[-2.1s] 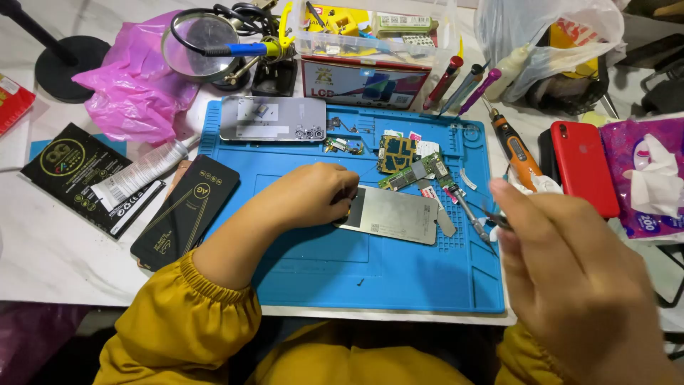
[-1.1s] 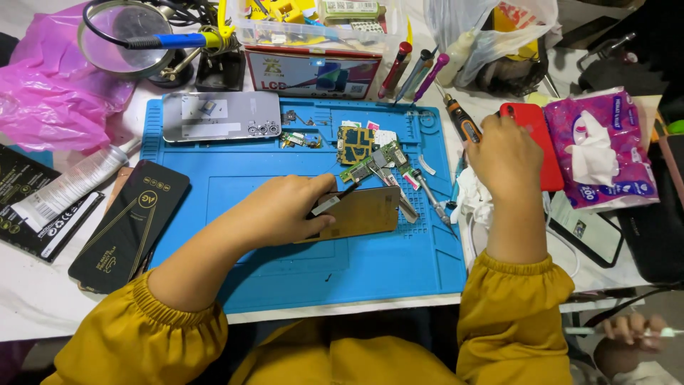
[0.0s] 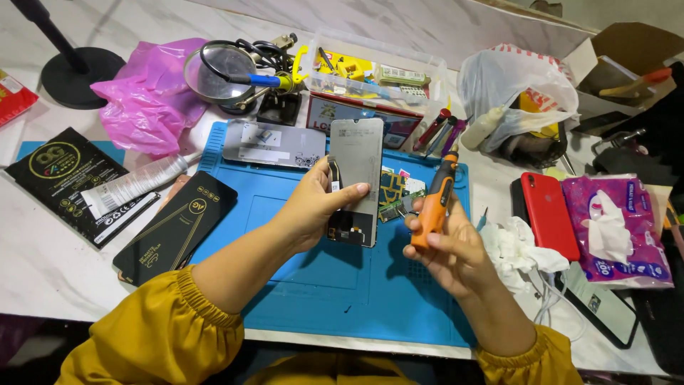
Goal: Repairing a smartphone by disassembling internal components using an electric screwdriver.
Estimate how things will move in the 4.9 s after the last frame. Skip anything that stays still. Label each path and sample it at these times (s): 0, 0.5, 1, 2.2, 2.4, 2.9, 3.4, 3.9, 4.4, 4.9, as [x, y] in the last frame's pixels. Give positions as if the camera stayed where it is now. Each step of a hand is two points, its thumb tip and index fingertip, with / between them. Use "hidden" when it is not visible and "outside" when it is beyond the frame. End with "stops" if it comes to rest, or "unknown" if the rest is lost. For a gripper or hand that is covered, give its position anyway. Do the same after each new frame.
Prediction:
phone LCD screen panel with silver back: [354, 182] [356, 182] [347, 175] [355, 199] [342, 223] [338, 248] [332, 244] stops
orange and black electric screwdriver: [436, 203] [458, 195] [407, 235] [404, 236] [406, 240] [402, 241] [395, 246] [391, 252] [387, 256] [383, 256]
left hand: [370, 188]/[360, 168] [372, 185]/[362, 165] [367, 178]/[354, 159] [363, 208]/[359, 163] [359, 210]/[352, 199] [355, 224]/[354, 221] [360, 205]/[358, 204] [360, 192]/[361, 190] [360, 185]/[362, 184] [354, 171]/[359, 165]
right hand: [431, 238]/[435, 189] [432, 225]/[467, 186] [395, 248]/[402, 220] [394, 282]/[416, 195] [394, 289]/[427, 196] [390, 291]/[415, 204] [391, 291]/[404, 210] [388, 297]/[399, 217] [387, 300]/[394, 228] [386, 301]/[387, 231]

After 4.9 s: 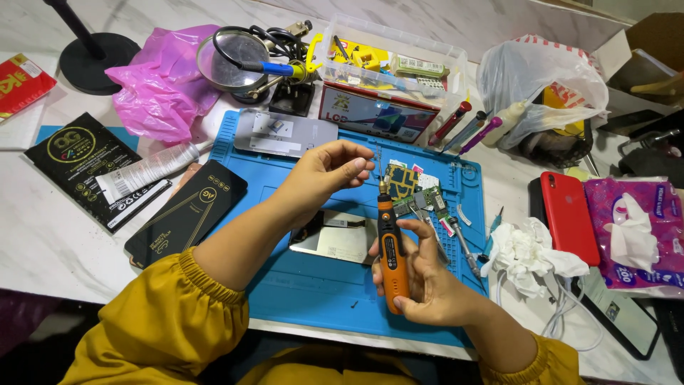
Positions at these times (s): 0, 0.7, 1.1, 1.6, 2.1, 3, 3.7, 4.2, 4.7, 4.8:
phone LCD screen panel with silver back: [338, 236] [338, 236] [338, 236] [338, 236] [344, 241] [346, 168] [330, 153] stops
orange and black electric screwdriver: [391, 252] [390, 245] [371, 261] [416, 228] [435, 218] [420, 258] [406, 269] stops
left hand: [365, 163]/[370, 157] [355, 153]/[356, 158] [300, 117]/[303, 122] [346, 185]/[357, 165] [346, 269]/[357, 217] [351, 142]/[346, 134] [353, 149]/[329, 118] stops
right hand: [392, 298]/[397, 226] [387, 287]/[390, 221] [376, 304]/[378, 237] [406, 279]/[433, 193] [416, 265]/[463, 185] [422, 238]/[407, 201] [398, 251]/[387, 218] stops

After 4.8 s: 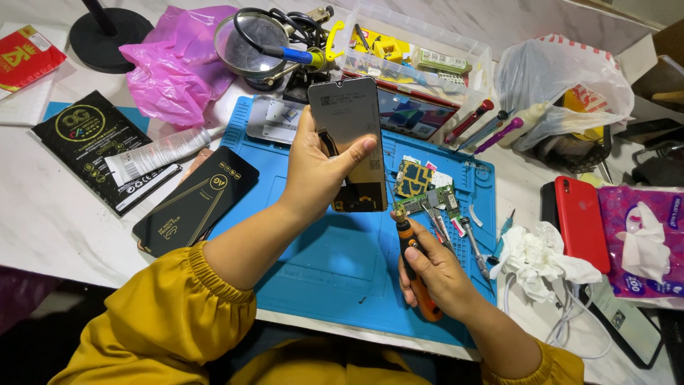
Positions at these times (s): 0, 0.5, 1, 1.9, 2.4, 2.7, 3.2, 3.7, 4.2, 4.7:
phone LCD screen panel with silver back: [349, 144] [351, 145] [356, 150] [358, 151] [366, 161] [371, 167] [378, 178] stops
orange and black electric screwdriver: [417, 268] [418, 267] [415, 269] [417, 266] [418, 267] [423, 266] [430, 262] stops
left hand: [373, 140]/[347, 110] [374, 142]/[349, 109] [378, 148]/[352, 112] [381, 150]/[353, 116] [389, 163]/[371, 120] [393, 172]/[378, 128] [398, 187]/[390, 137] [401, 193]/[394, 146] stops
right hand: [408, 250]/[397, 213] [410, 249]/[400, 210] [407, 252]/[398, 212] [409, 249]/[400, 210] [410, 251]/[403, 211] [418, 249]/[411, 210] [428, 245]/[421, 204] stops

